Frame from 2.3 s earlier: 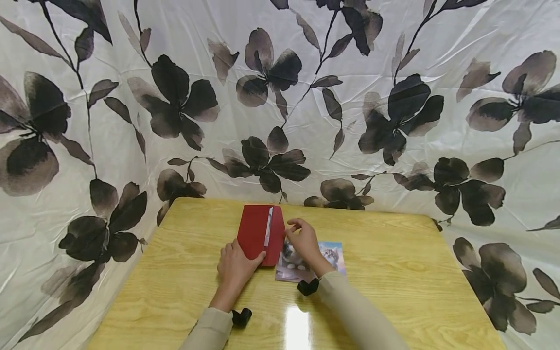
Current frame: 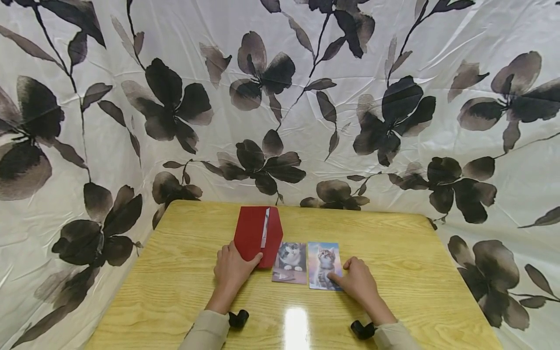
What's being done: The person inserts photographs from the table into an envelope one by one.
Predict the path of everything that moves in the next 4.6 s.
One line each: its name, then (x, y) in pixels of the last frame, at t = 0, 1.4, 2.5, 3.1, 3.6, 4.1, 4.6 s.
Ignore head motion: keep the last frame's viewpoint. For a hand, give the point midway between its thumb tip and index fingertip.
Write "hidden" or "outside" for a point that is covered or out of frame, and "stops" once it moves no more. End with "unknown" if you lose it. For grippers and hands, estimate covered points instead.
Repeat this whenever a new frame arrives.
pastel blue kitten photo: (325, 265) (324, 267) (318, 239) (297, 235) (284, 233) (277, 233) (276, 234)
right hand: (328, 271) (329, 267) (322, 242) (302, 236) (290, 235) (284, 235) (283, 232)

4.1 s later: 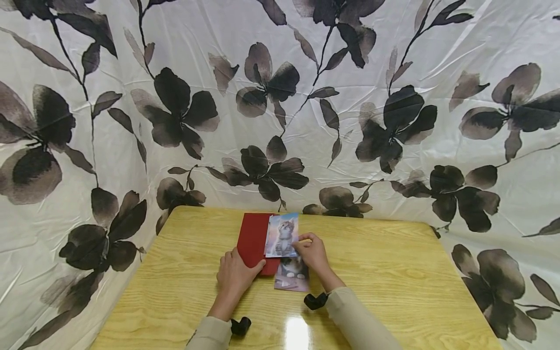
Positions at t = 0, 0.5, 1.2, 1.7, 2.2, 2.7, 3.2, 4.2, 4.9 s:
pastel blue kitten photo: (282, 235) (281, 236) (279, 236) (277, 236) (274, 234) (272, 234) stops
right hand: (287, 241) (285, 238) (282, 238) (278, 237) (272, 236) (268, 236) (266, 237) (261, 235) (260, 236)

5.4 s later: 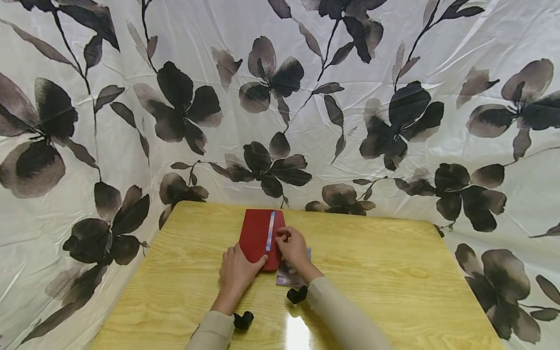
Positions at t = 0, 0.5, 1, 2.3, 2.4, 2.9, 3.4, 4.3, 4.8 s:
purple-toned cat photo: (287, 273) (287, 273) (287, 273) (298, 269) (298, 269) (299, 268) (304, 257) (304, 231) (293, 233)
right hand: (269, 234) (288, 240) (298, 255) (299, 274) (299, 274) (299, 270) (303, 261) (303, 237) (293, 237)

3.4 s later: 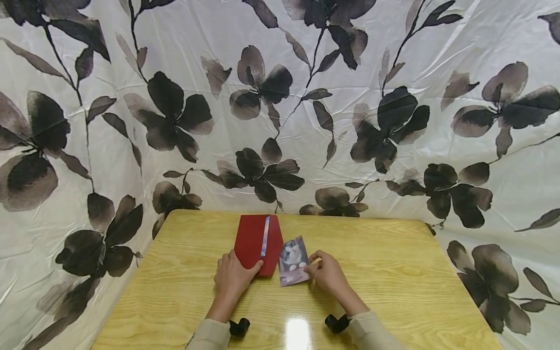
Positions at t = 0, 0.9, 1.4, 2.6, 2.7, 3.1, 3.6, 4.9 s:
purple-toned cat photo: (294, 261) (294, 234) (283, 236) (275, 236) (274, 236) (274, 236) (273, 236) (268, 236)
right hand: (298, 264) (298, 241) (287, 241) (275, 239) (274, 238) (272, 238) (269, 237) (261, 240)

